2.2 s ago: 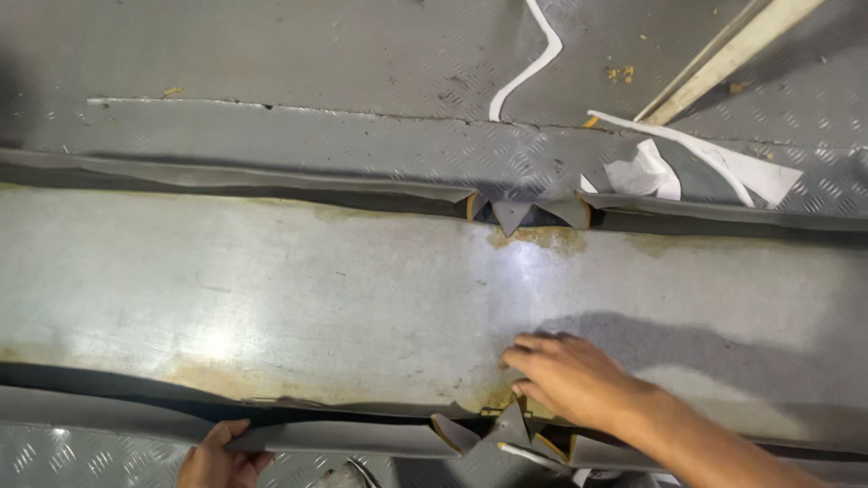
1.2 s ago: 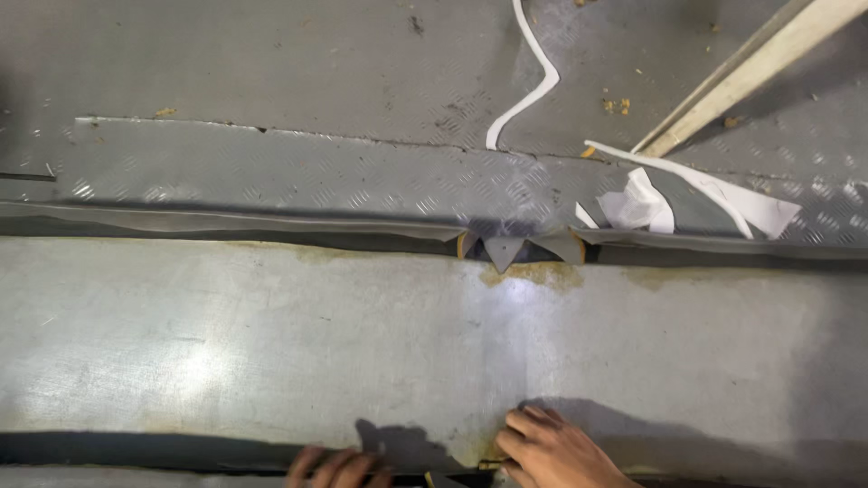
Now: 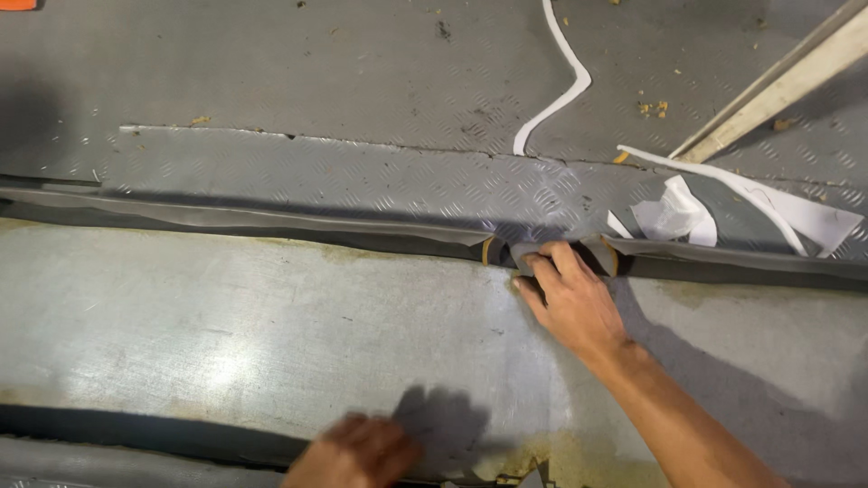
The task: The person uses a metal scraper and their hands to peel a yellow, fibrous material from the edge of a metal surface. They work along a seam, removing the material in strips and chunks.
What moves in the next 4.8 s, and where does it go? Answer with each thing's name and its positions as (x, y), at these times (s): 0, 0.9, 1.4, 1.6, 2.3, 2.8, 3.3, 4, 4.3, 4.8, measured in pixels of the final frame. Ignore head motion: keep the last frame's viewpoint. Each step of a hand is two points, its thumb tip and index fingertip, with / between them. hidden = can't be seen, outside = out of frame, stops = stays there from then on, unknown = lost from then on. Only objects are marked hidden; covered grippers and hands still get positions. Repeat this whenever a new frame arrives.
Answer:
gray vinyl cover with yellow foam backing: (526, 255) (543, 249) (546, 260) (544, 257) (538, 252) (547, 252) (543, 251) (522, 249) (499, 254) (503, 249)
left hand: (411, 457)/(412, 451) (524, 269)/(525, 267) (518, 264)/(518, 264) (520, 263)/(516, 264) (518, 260)/(516, 263) (526, 268)/(530, 265) (525, 264)/(529, 258) outside outside (214, 483)/(204, 481)
right hand: (517, 287)/(533, 264) (556, 270)/(551, 254) (542, 284)/(551, 265) (536, 286)/(545, 271) (548, 267)/(543, 251) (555, 259)/(552, 245) (555, 266)/(552, 249) (542, 265)/(543, 259) (518, 266)/(519, 254) (519, 261)/(520, 248)

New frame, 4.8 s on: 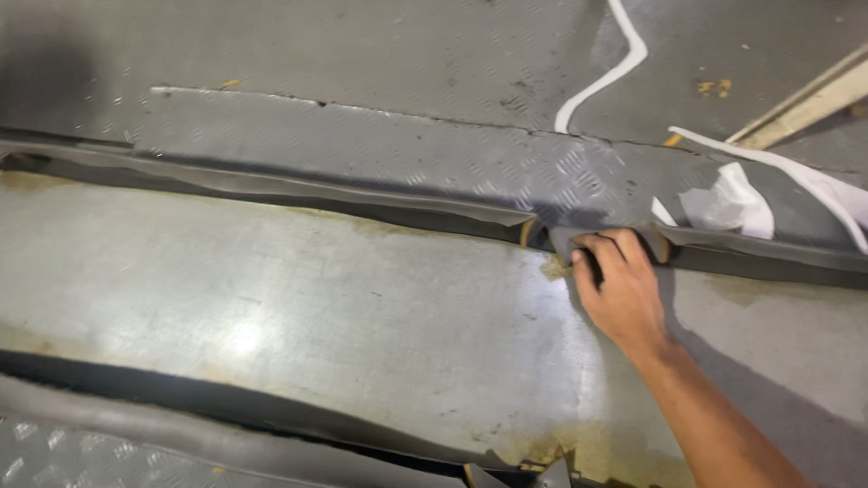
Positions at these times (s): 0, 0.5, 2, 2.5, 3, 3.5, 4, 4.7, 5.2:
rusty rectangular metal scraper: hidden hidden (634, 296) (635, 315) (642, 299) (622, 304) (668, 299) (629, 338) (629, 338)
gray vinyl cover with yellow foam backing: (566, 241) (573, 246) (589, 236) (585, 239) (586, 242) (594, 244) (590, 245) (602, 244) (605, 247)
left hand: (256, 453)/(246, 450) (306, 399)/(294, 381) (557, 223)/(557, 222) (558, 223)/(559, 221) (558, 227)/(555, 227) (568, 259)/(575, 237) (563, 270)/(577, 242) (578, 251)/(579, 244) (579, 244)/(584, 232)
right hand: (579, 255)/(581, 241) (599, 262)/(601, 247) (613, 309)/(600, 267) (621, 327)/(604, 280) (637, 310)/(613, 268) (607, 346)/(595, 272) (642, 311)/(631, 258) (613, 285)/(594, 272) (604, 267)/(614, 250)

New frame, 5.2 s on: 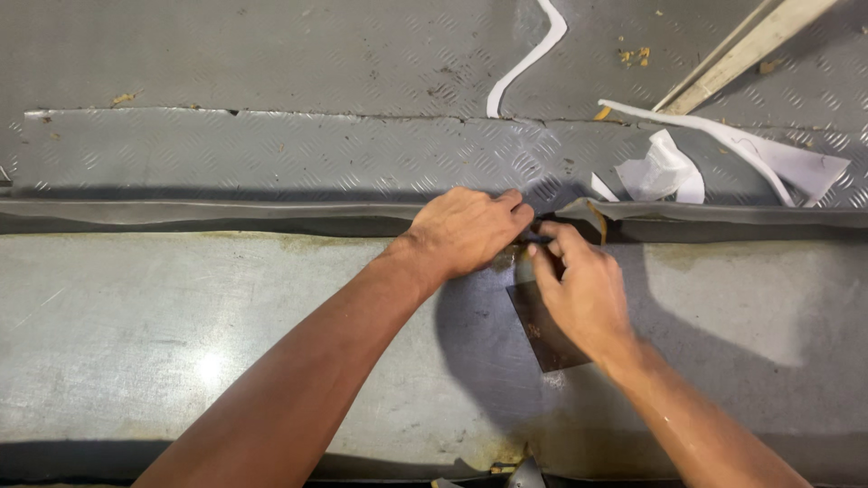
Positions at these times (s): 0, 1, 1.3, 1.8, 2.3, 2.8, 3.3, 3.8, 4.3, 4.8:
gray vinyl cover with yellow foam backing: (533, 228) (533, 219) (535, 218) (536, 222) (522, 217) (510, 215) (514, 217) (511, 216) (509, 217) (505, 211)
left hand: (507, 227)/(511, 214) (509, 217)/(514, 216) (501, 221)/(513, 210) (509, 223)/(521, 205) (493, 217)/(499, 210) (476, 212)/(490, 197) (489, 211)/(499, 206) (482, 222)/(491, 215) (481, 205)/(488, 205) (486, 210)/(496, 199)
right hand: (534, 249)/(543, 229) (530, 229)/(537, 226) (527, 236)/(541, 228) (529, 238)/(537, 231) (531, 230)/(540, 225) (527, 229)/(528, 223) (535, 228)/(538, 223) (530, 233)/(529, 218) (524, 239)/(532, 215) (503, 248)/(498, 236)

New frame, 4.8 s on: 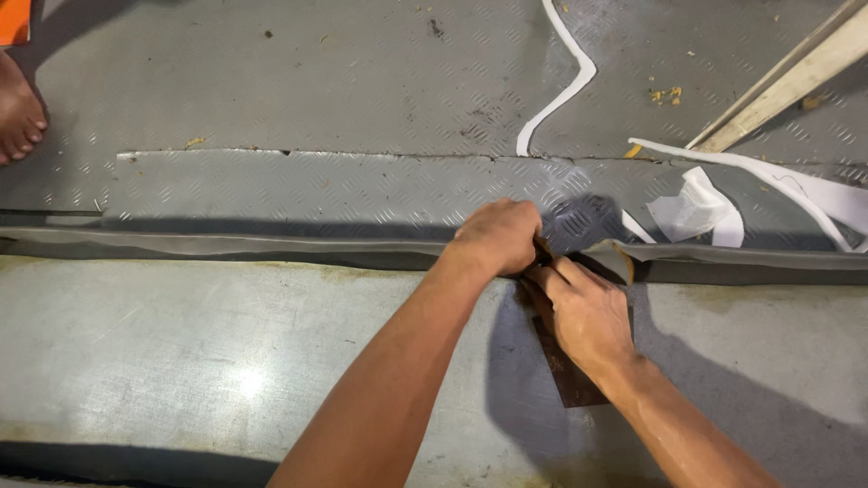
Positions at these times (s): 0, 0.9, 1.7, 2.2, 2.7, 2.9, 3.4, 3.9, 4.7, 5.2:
gray vinyl cover with yellow foam backing: (540, 251) (538, 243) (536, 241) (537, 241) (538, 237) (532, 241) (486, 254) (491, 259) (497, 248) (499, 253)
left hand: (521, 249)/(532, 239) (514, 242)/(524, 230) (517, 242)/(519, 237) (515, 242)/(518, 236) (513, 242)/(517, 242) (526, 228)/(525, 230) (471, 273)/(469, 241) (468, 257)/(476, 240) (456, 250)/(467, 238) (455, 253)/(465, 241)
right hand: (538, 287)/(533, 274) (550, 277)/(547, 267) (533, 273)/(534, 260) (555, 275)/(541, 269) (538, 274)/(536, 259) (529, 271)/(532, 252) (481, 283)/(503, 242) (487, 280)/(512, 251) (509, 240)/(509, 235) (521, 222)/(509, 225)

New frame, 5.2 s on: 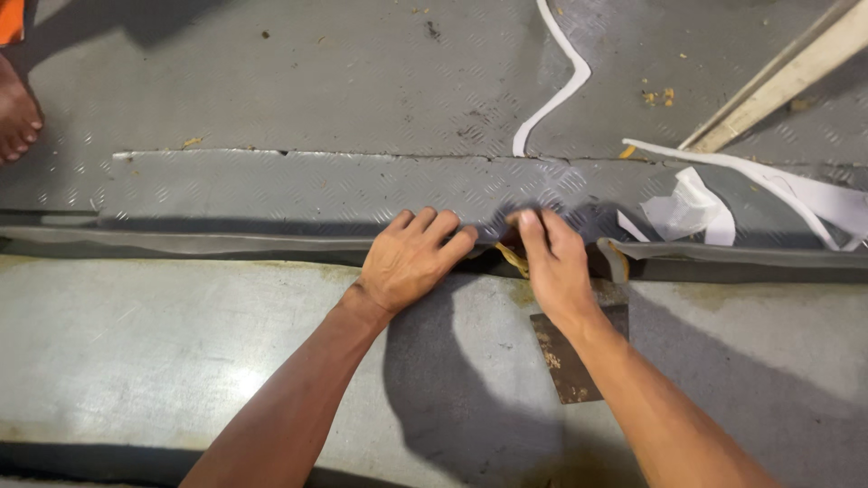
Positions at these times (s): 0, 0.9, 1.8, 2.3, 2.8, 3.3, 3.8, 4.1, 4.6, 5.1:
gray vinyl cover with yellow foam backing: (502, 244) (494, 247) (492, 237) (489, 228) (493, 229) (498, 230) (499, 227) (495, 230) stops
left hand: (458, 244)/(468, 231) (465, 243)/(469, 233) (489, 245)/(477, 235) (485, 221)/(467, 230) (478, 220)/(464, 234) (479, 237)/(468, 231) (485, 225)/(474, 232) (485, 223)/(471, 232) stops
right hand: (524, 213)/(512, 216) (503, 255)/(500, 239) (498, 239)/(494, 236) (495, 224)/(488, 232) (506, 242)/(508, 214) (501, 239)/(505, 218) (507, 247)/(513, 236) (506, 243)/(499, 232) (512, 250)/(497, 235) (508, 260)/(505, 238)

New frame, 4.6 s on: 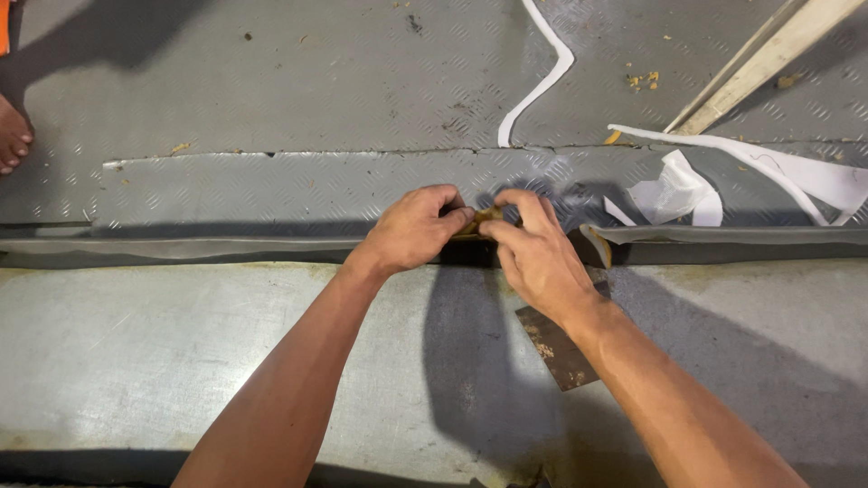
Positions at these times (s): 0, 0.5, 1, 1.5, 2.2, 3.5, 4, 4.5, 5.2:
rusty rectangular metal scraper: (572, 336) (572, 336) (572, 336) (572, 336) (572, 336) (572, 336) (581, 336) (551, 352) (568, 333)
gray vinyl cover with yellow foam backing: (480, 221) (477, 225) (482, 224) (479, 224) (479, 227) (485, 228) (523, 248) (533, 238) (525, 243)
left hand: (471, 213)/(461, 220) (472, 212)/(460, 222) (472, 211)/(458, 221) (466, 211)/(455, 220) (463, 216)/(448, 230) (471, 218)/(459, 225) (538, 278)/(528, 217) (526, 239)/(538, 225) (520, 237)/(535, 235)
right hand: (501, 244)/(484, 230) (498, 254)/(493, 232) (517, 251)/(495, 239) (505, 250)/(496, 236) (507, 244)/(509, 217) (532, 231)/(514, 222) (569, 382)/(601, 303) (539, 407)/(548, 326) (557, 340)/(569, 275)

